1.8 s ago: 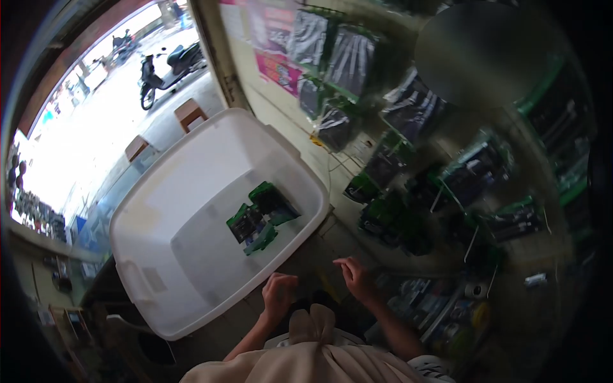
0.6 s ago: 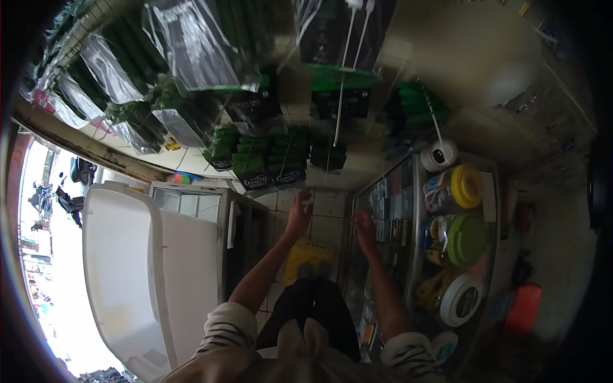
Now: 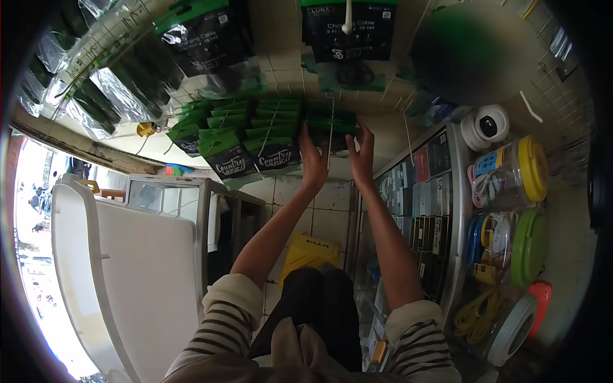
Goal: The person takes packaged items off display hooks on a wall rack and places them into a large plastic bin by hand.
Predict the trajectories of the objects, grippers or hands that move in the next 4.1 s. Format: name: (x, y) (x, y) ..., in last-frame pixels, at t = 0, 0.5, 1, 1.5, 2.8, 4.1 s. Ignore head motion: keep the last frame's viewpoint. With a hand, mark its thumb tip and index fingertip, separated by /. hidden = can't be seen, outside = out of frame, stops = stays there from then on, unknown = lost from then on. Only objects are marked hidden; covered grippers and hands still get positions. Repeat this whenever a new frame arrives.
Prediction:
green and black charging cable pack: (331, 129) (332, 165) (324, 222) (52, 275) (131, 258) (98, 258)
left hand: (326, 144)/(304, 122) (321, 158)/(309, 149) (300, 209)/(286, 191) (40, 269)/(35, 240) (142, 274)/(131, 280) (188, 299)/(187, 285)
right hand: (349, 135)/(360, 121) (351, 148)/(354, 145) (349, 197)/(356, 187) (128, 308)/(130, 245) (142, 253)/(143, 247) (265, 298)/(260, 293)

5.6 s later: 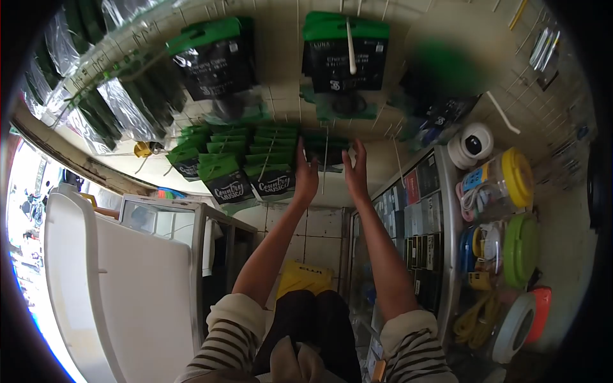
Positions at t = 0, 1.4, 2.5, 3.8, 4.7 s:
green and black charging cable pack: (329, 153) (308, 275) (50, 284) (142, 271) (148, 270)
left hand: (315, 159)/(301, 139) (271, 264)/(258, 239) unknown
right hand: (345, 151)/(358, 139) (354, 247)/(351, 228) unknown

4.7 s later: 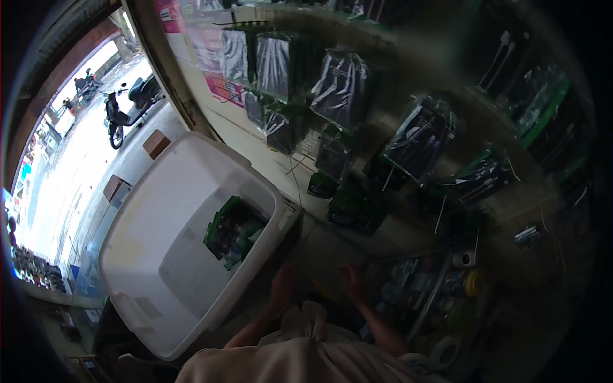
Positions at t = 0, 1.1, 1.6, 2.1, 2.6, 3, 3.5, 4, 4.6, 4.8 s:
green and black Country Music pack: (372, 228) (372, 228) (368, 230) (363, 248) (325, 242) (198, 233) (193, 252) (214, 258) stops
left hand: (295, 274)/(295, 266) (352, 232)/(355, 221) (360, 220)/(364, 213) (356, 236)/(356, 232) (305, 225)/(295, 216) (194, 231)/(176, 225) (187, 253)/(173, 251) (209, 261)/(195, 260) (198, 247)/(184, 245) (188, 234)/(181, 227)
right hand: (344, 270)/(340, 269) (382, 251)/(386, 245) (378, 226)/(382, 223) (377, 241)/(378, 239) (347, 231)/(350, 222) (211, 211)/(214, 205) (195, 237)/(197, 233) (218, 248)/(217, 245) (205, 235)/(204, 232) (198, 226)/(193, 222)

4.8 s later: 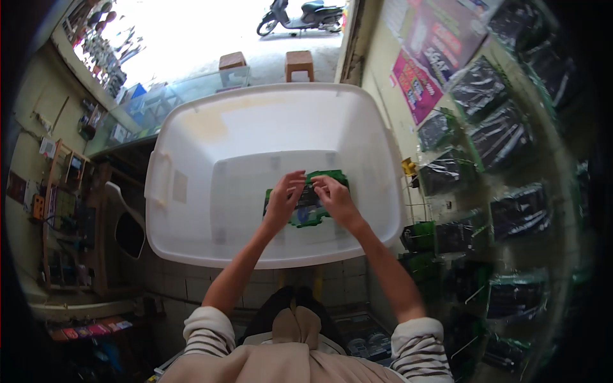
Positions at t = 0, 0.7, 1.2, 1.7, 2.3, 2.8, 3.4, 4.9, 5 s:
green and black Country Music pack: (417, 299) (417, 299) (417, 299) (417, 299) (407, 304) (402, 315) (386, 266) (282, 203) (281, 202)
left hand: (303, 187)/(302, 173) (302, 285)/(304, 281) (368, 300)/(373, 296) (413, 291)/(425, 285) (412, 294)/(418, 288) (407, 301)/(412, 291) (380, 245)/(365, 228) (282, 211)/(270, 188) (282, 210)/(269, 187)
right hand: (319, 188)/(316, 179) (344, 351)/(343, 351) (370, 344)/(371, 341) (419, 306)/(426, 307) (416, 310)/(418, 310) (411, 321)/(413, 319) (401, 277)/(407, 268) (293, 204)/(298, 199) (293, 204)/(297, 198)

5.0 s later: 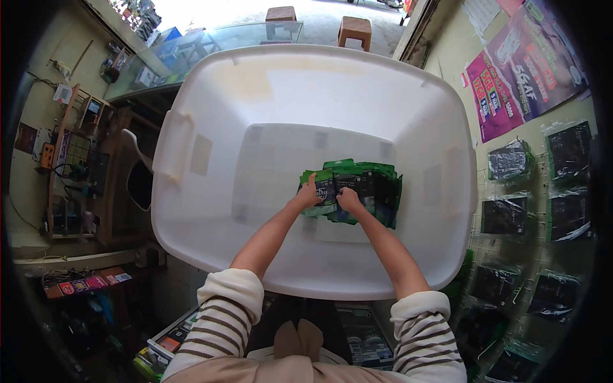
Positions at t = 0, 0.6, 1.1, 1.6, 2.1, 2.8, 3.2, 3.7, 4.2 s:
green and black Country Music pack: (435, 324) (435, 324) (435, 324) (435, 324) (435, 324) (429, 324) (418, 331) (412, 347) (430, 360)
left hand: (322, 202)/(312, 170) (396, 265)/(403, 251) (364, 307)/(367, 304) (332, 297)/(332, 292) (429, 327)/(438, 324) (437, 320)/(448, 318) (428, 327)/(439, 326) (421, 347)/(433, 344) (422, 366)/(441, 352)
right hand: (335, 197)/(341, 190) (453, 269)/(454, 257) (379, 347)/(378, 343) (328, 355)/(326, 353) (414, 348)/(416, 343) (432, 329)/(434, 332) (422, 339)/(422, 339) (418, 359)/(419, 356) outside/(451, 379)

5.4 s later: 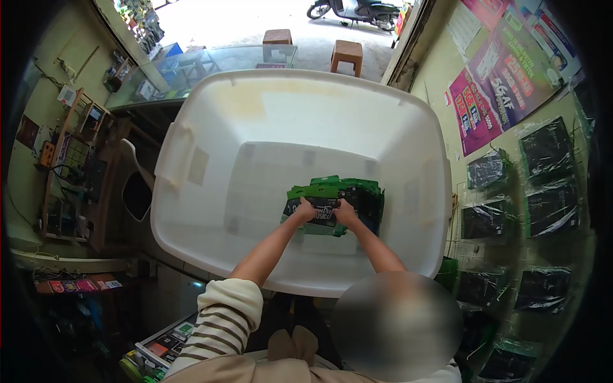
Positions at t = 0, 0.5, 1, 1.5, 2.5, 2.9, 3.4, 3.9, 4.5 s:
green and black Country Music pack: (425, 330) (425, 330) (425, 330) (425, 330) (425, 330) (422, 330) (411, 335) (404, 357) (407, 299)
left hand: (319, 211)/(300, 197) (333, 206)/(323, 193) (367, 341)/(381, 338) (299, 295)/(299, 293) (414, 324)/(429, 319) (422, 322)/(432, 315) (412, 327)/(416, 322) (403, 345)/(406, 340) (397, 281)/(401, 268)
right hand: (333, 210)/(338, 201) (338, 212)/(339, 200) (401, 336)/(400, 331) (332, 365)/(330, 362) (415, 338)/(422, 343) (421, 338)/(425, 341) (414, 342)/(416, 343) (408, 365)/(413, 365) (425, 306)/(438, 296)

